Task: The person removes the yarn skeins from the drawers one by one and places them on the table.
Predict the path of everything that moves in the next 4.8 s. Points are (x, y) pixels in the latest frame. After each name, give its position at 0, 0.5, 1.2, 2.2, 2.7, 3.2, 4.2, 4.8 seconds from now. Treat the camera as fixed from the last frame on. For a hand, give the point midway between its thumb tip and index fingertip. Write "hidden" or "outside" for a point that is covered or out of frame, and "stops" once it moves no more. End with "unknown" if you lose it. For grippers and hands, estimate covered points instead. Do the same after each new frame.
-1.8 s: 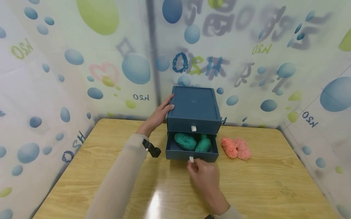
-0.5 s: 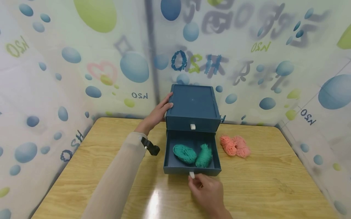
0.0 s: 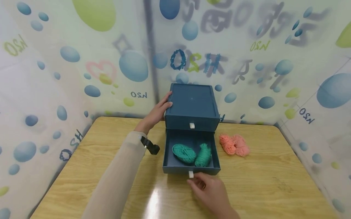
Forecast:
oval teal yarn skein: (184, 153) (184, 153) (184, 153) (182, 151) (182, 151) (181, 153) (185, 150) (201, 147)
right hand: (187, 181) (190, 174) (182, 148) (174, 150) (174, 151) (174, 148) (178, 145) (196, 142)

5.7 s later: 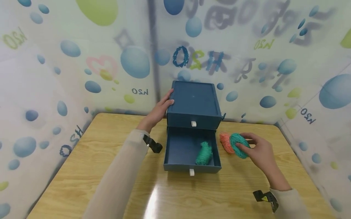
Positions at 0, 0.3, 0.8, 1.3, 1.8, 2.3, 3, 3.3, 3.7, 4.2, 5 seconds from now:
oval teal yarn skein: (240, 145) (245, 145) (240, 152) (237, 160) stops
slim teal yarn skein: (204, 154) (204, 154) (204, 154) (204, 154) (204, 154) (204, 154) (204, 154) (204, 154) (204, 154) (206, 152) (198, 148)
right hand: (235, 139) (241, 139) (236, 147) (232, 154) (231, 156) (232, 149) (213, 150) (203, 151) (199, 151) (195, 151) (190, 150)

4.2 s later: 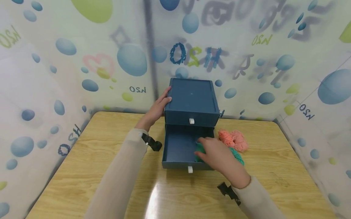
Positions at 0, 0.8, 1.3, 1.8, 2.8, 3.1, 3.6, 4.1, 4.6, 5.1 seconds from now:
slim teal yarn skein: (200, 150) (193, 146) (192, 146) (193, 145) (218, 143) (230, 147) (244, 147) (254, 150) (252, 155) (249, 159)
right hand: (193, 148) (188, 147) (187, 148) (188, 146) (214, 140) (225, 144) (239, 144) (248, 145) (246, 151) (243, 155)

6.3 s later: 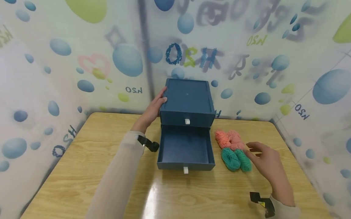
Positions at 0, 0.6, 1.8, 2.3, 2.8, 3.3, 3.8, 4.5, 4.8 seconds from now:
blue middle drawer with white tab: (186, 151) (186, 151) (186, 151) (186, 148) (186, 144) (185, 140) (185, 135) (185, 132) (185, 132)
right hand: (241, 148) (210, 161) (185, 177) (185, 172) (185, 163) (184, 154) (183, 145) (182, 138) (181, 141)

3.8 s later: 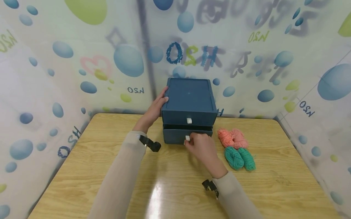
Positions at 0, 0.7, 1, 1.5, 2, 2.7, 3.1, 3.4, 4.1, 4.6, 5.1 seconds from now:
blue bottom drawer with white tab: hidden (185, 140) (185, 140) (185, 140) (186, 140) (186, 140) (186, 142) (186, 143) (186, 150) (185, 153) (184, 157)
right hand: (185, 144) (184, 137) (184, 141) (186, 146) (181, 145) (182, 146) (182, 148) (182, 153) (183, 166) (181, 172) (180, 179)

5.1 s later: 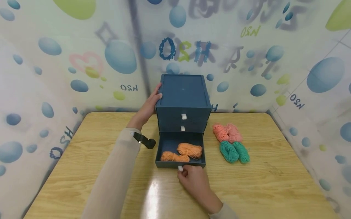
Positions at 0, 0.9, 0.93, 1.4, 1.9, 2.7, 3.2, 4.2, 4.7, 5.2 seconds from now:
plump orange yarn skein: (190, 150) (190, 150) (190, 150) (190, 150) (184, 149) (182, 148) (184, 145) (202, 144) (218, 155) (231, 168)
right hand: (177, 175) (185, 153) (185, 153) (182, 147) (181, 149) (181, 149) (183, 144) (203, 140) (218, 151) (230, 162)

